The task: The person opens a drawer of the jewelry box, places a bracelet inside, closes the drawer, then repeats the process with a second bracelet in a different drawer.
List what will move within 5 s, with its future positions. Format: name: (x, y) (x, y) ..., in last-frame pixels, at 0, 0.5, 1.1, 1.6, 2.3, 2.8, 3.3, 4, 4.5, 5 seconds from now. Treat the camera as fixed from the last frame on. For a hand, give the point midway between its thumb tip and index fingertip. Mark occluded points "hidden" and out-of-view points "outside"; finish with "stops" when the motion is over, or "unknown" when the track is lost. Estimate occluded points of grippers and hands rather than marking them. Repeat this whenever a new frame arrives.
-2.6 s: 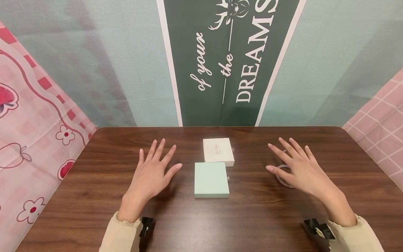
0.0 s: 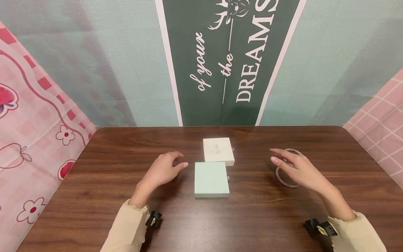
left hand: (188, 161) (196, 158) (201, 153) (204, 147) stops
right hand: (277, 156) (277, 158) (277, 160) (277, 161) (275, 163) (272, 164) (271, 163) (271, 164) (273, 159) (263, 148)

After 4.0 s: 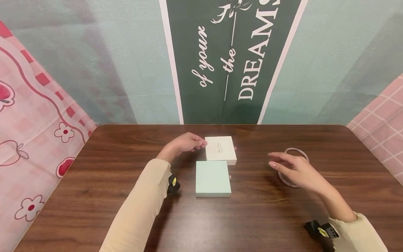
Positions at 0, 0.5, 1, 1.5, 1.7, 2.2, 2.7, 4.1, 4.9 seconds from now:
right hand: (275, 162) (277, 157) (266, 145) (251, 143) (247, 145) (241, 149) (241, 149) (249, 149) (248, 150)

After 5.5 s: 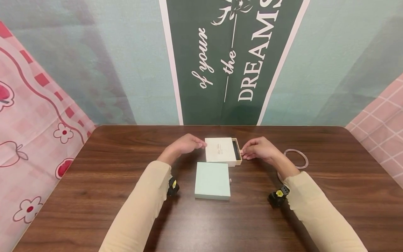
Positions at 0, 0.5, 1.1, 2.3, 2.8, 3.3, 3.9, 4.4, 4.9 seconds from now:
white jewelry box drawer: (236, 150) (236, 150) (238, 151) (244, 150) stops
right hand: (248, 151) (249, 151) (252, 151) (263, 152) (273, 148) (298, 145) (311, 155) (312, 158) (310, 161)

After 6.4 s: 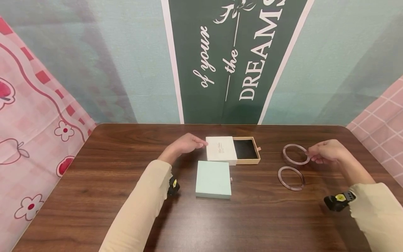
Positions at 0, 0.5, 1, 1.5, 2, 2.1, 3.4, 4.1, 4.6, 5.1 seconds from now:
pale pink bangle bracelet: (296, 154) (287, 144) (273, 141) (257, 143) (248, 146) (247, 146) (241, 149) stops
right hand: (312, 155) (303, 143) (289, 139) (274, 139) (265, 142) (264, 143) (260, 145) (268, 143) (272, 146) (268, 149)

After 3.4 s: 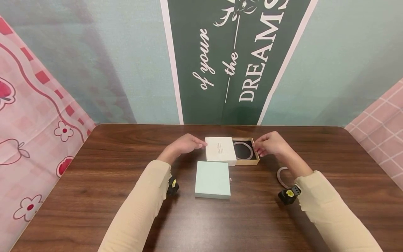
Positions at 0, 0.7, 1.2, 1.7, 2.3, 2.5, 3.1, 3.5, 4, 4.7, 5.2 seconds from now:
right hand: (259, 147) (266, 145) (271, 148) (267, 152) (263, 152) (262, 152) (262, 152) (258, 151) (252, 151) (249, 151) (246, 151)

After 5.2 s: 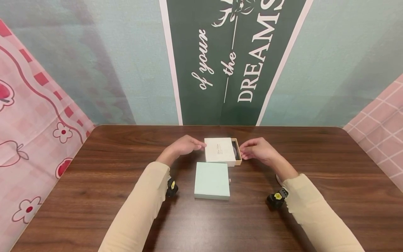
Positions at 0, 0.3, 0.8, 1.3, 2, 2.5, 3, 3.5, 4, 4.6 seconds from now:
left hand: (207, 148) (207, 148) (207, 148) (207, 148) (207, 148) (203, 148) (199, 156) (197, 168) (198, 175) (199, 176)
right hand: (245, 150) (242, 151) (240, 151) (240, 152) (242, 152) (247, 153) (251, 155) (252, 157) (252, 161) (254, 161)

